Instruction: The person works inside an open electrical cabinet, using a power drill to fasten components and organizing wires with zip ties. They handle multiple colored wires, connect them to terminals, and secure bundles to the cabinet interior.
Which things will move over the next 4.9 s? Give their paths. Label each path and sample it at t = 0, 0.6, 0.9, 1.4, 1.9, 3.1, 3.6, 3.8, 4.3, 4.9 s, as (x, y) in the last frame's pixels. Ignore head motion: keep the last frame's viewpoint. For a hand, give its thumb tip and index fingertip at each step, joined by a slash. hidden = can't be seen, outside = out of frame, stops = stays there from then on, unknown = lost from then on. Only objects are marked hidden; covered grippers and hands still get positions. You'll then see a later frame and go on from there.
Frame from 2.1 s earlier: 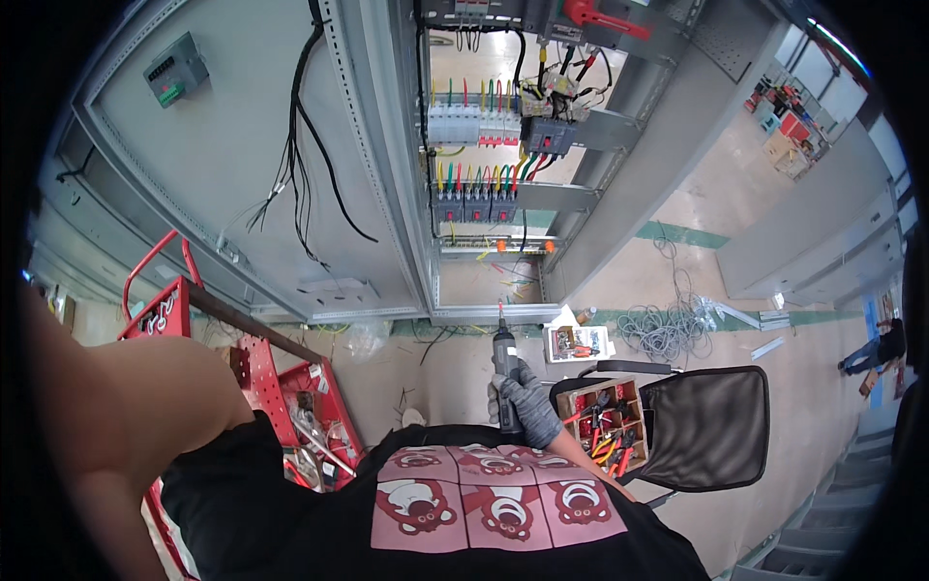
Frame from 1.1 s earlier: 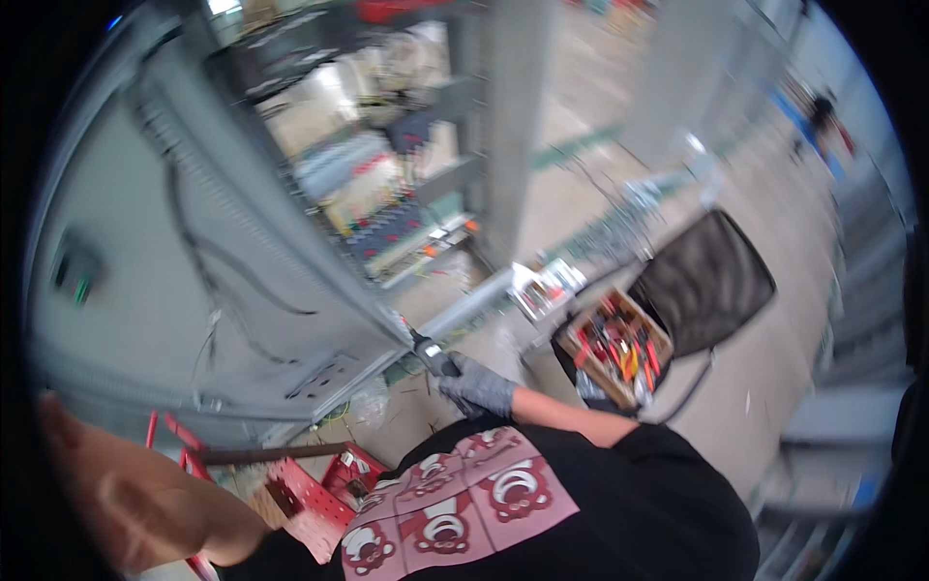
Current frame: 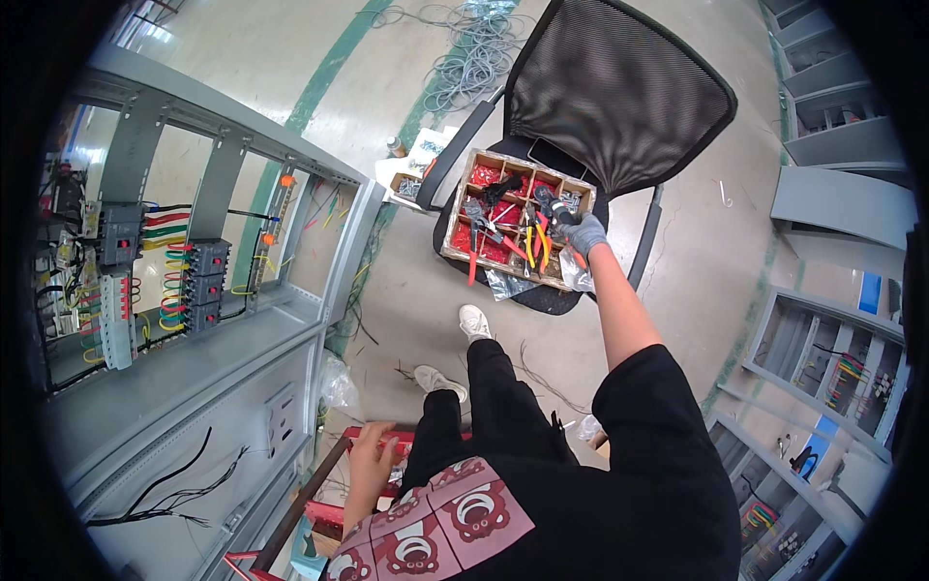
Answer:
grey cordless electric screwdriver: (568, 218) (570, 193) (566, 193) hidden hidden hidden hidden hidden hidden hidden
red tool cart: (328, 508) (328, 508) (328, 508) (328, 508) (328, 508) (328, 508) (328, 508) (328, 508) (411, 571) outside
black wire bundle with spiral wrap: (131, 516) (131, 516) (131, 516) (131, 516) (131, 516) (124, 491) (128, 473) stops
left hand: (392, 440)/(391, 427) (397, 435)/(396, 422) (400, 429)/(399, 417) (404, 417)/(399, 406) (328, 431)/(318, 420) (132, 514)/(130, 515) outside outside outside outside
right hand: (557, 228)/(568, 222) (576, 206)/(575, 185) (573, 208)/(574, 184) (590, 217)/(595, 208) (352, 278)/(341, 275) (119, 493)/(118, 486) (186, 543)/(172, 538) (238, 543)/(232, 540) (249, 559)/(251, 554) outside/(281, 580)

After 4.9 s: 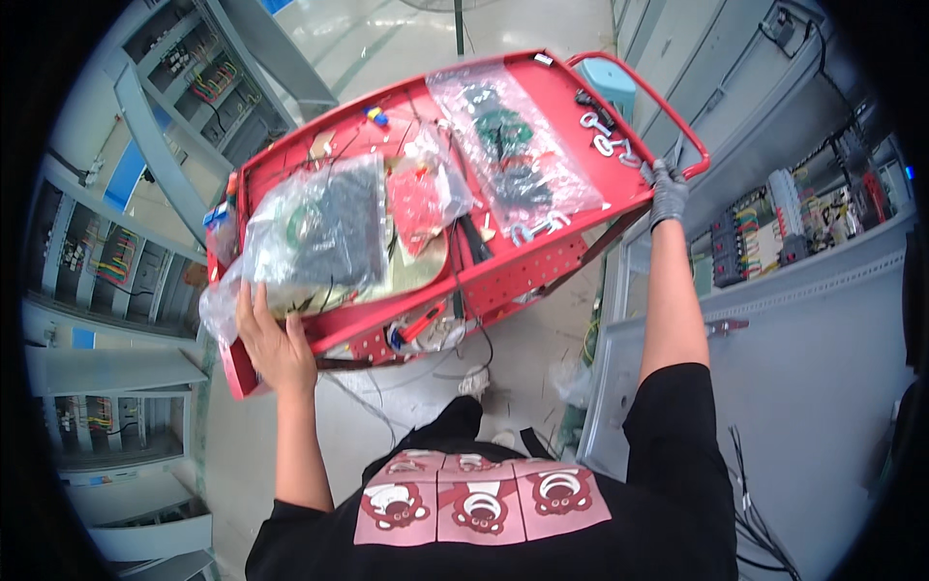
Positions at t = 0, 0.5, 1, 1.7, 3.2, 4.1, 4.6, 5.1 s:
red tool cart: (436, 211) (413, 188) (416, 129) (861, 243) stops
black wire bundle with spiral wrap: (762, 537) (762, 537) (762, 537) (762, 537) (799, 513) (797, 510) (797, 508) (800, 501)
left hand: (294, 310)/(260, 284) (317, 308)/(277, 290) (387, 330)/(373, 304) (384, 295)/(370, 274) (805, 504)/(807, 514) (802, 505)/(802, 512) (807, 494)/(802, 489) (803, 498)/(808, 495)
right hand: (659, 157)/(656, 158) (576, 93)/(579, 99) (519, 89)/(530, 85) (629, 261)/(624, 251) (802, 519)/(799, 513) (795, 514)/(797, 507) (804, 509)/(802, 503) (795, 509)/(796, 500)

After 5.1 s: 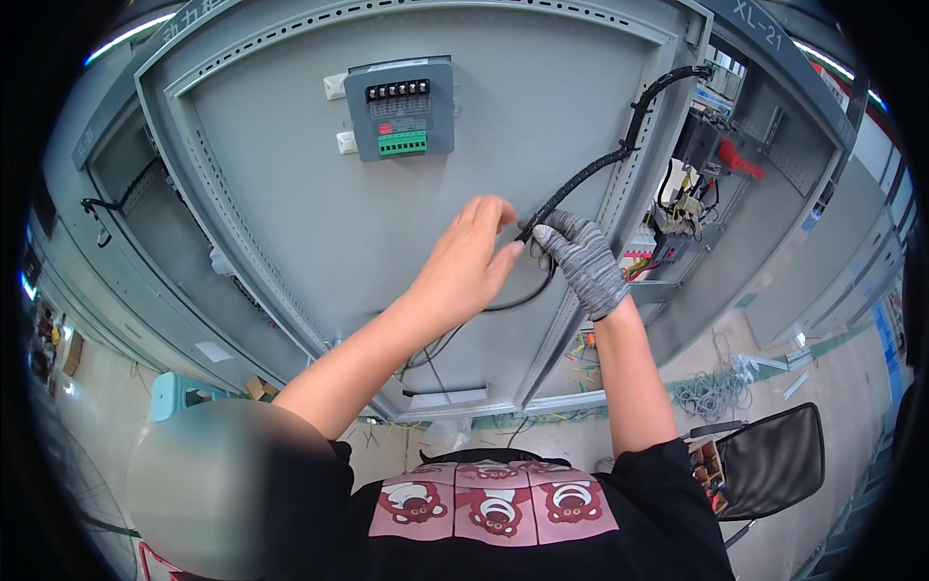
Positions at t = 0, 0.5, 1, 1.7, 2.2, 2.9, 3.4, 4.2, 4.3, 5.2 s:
black wire bundle with spiral wrap: (525, 234) (523, 235) (533, 215) (515, 230) (519, 226) (508, 228) (512, 232) (510, 219) (505, 229) (496, 222)
left hand: (519, 242)/(515, 233) (527, 234)/(537, 223) (524, 243)/(511, 230) (511, 239)/(514, 231) (509, 229)/(494, 218) (499, 240)/(497, 227) (505, 232)/(516, 223) (494, 242)/(470, 242) (509, 285)/(488, 281) (375, 231)/(380, 220)
right hand: (537, 231)/(526, 229) (528, 242)/(518, 258) (530, 213)/(515, 232) (525, 243)/(515, 255) (527, 222)/(513, 232) (517, 247)/(519, 241) (500, 245)/(493, 236) (509, 208)/(492, 220) (508, 219)/(492, 221) (498, 220)/(486, 220)

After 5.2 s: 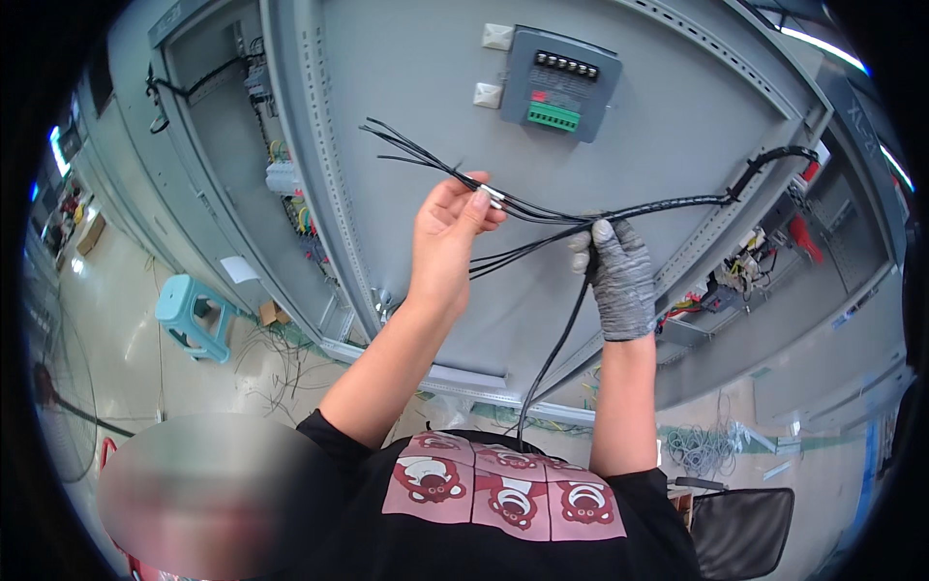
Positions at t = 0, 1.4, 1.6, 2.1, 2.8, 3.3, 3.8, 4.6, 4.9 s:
black wire bundle with spiral wrap: (588, 222) (560, 196) (527, 190) (459, 205) (423, 194) (435, 202) (538, 215) (568, 175) (563, 175)
left hand: (481, 191)/(486, 183) (552, 220)/(545, 206) (549, 213)/(544, 189) (573, 183)/(565, 176) (577, 173)/(577, 159) (574, 176)/(566, 171) (547, 321)/(540, 310) (552, 177)/(543, 176) (550, 182)/(547, 169)
right hand: (598, 221)/(584, 217) (597, 180)/(589, 194) (591, 178)/(583, 194) (543, 174)/(540, 192) (506, 179)/(504, 186) (522, 178)/(518, 180) (553, 208)/(545, 202) (568, 184)/(562, 181) (571, 184)/(566, 178)

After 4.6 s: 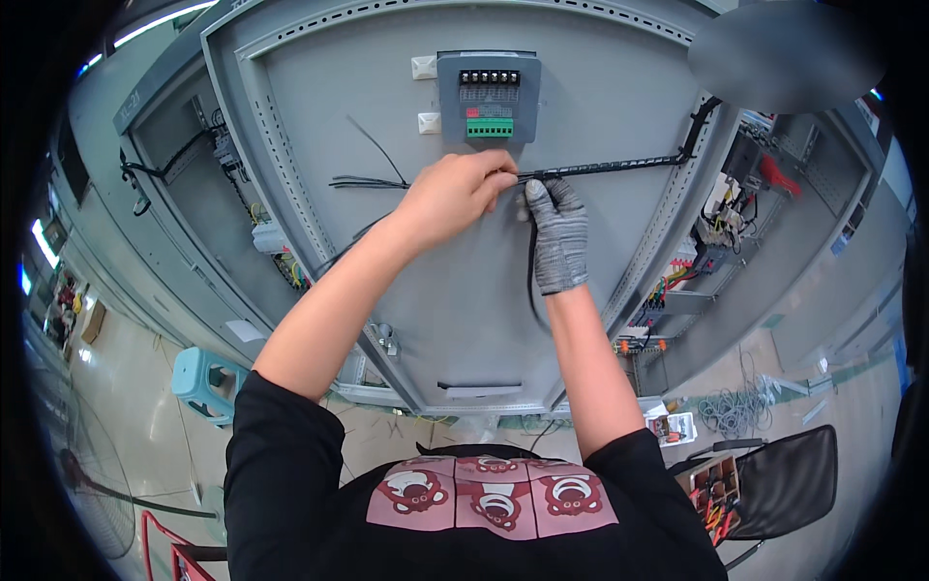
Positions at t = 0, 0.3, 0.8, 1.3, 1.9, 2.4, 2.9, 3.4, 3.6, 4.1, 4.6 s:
black wire bundle with spiral wrap: (525, 177) (521, 179) (527, 206) (534, 232) (532, 245) (512, 251) (515, 252) (510, 219) (526, 226) (528, 223) (522, 235)
left hand: (509, 182)/(501, 184) (508, 188)/(503, 176) (423, 259)/(426, 242) (437, 252)/(440, 235) (445, 255)/(451, 249) (444, 251)/(444, 249) (448, 227)/(445, 224) (429, 213)/(431, 213) (438, 195)/(438, 193) (427, 183)/(428, 188) (455, 226)/(440, 204)
right hand: (528, 186)/(522, 184) (532, 185)/(526, 180) (545, 192)/(531, 190) (558, 238)/(554, 235) (506, 260)/(504, 244) (491, 252)/(487, 233) (488, 245)/(475, 229) (500, 253)/(503, 245) (518, 243)/(519, 221) (525, 270)/(532, 262) (482, 238)/(472, 215)

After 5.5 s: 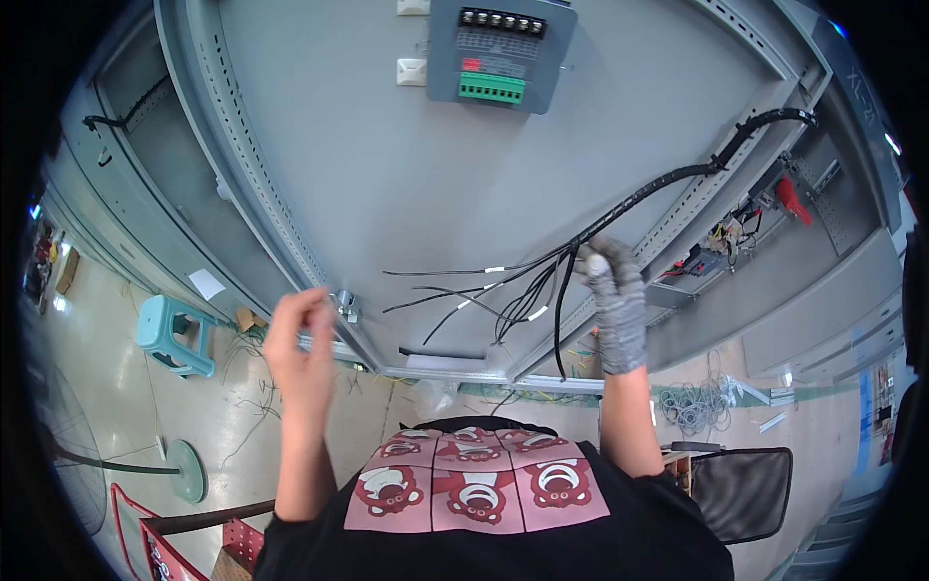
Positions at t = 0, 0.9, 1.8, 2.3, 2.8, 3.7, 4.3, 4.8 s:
black wire bundle with spiral wrap: (578, 241) (524, 134) (517, 139) (521, 143) (547, 154) (521, 141) (519, 155) (531, 167)
left hand: (331, 319)/(325, 301) (433, 141)/(414, 144) (438, 153)/(420, 155) (428, 144)/(424, 115) (545, 430)/(520, 426) (481, 153)/(499, 126) (499, 161)/(498, 147) (491, 177)/(503, 161)
right hand: (595, 253)/(593, 245) (528, 133)/(524, 125) (534, 140)/(529, 133) (527, 144)/(521, 139) (542, 151)/(535, 144) (527, 151)/(524, 135) (521, 171)/(519, 164) (546, 165)/(530, 150)

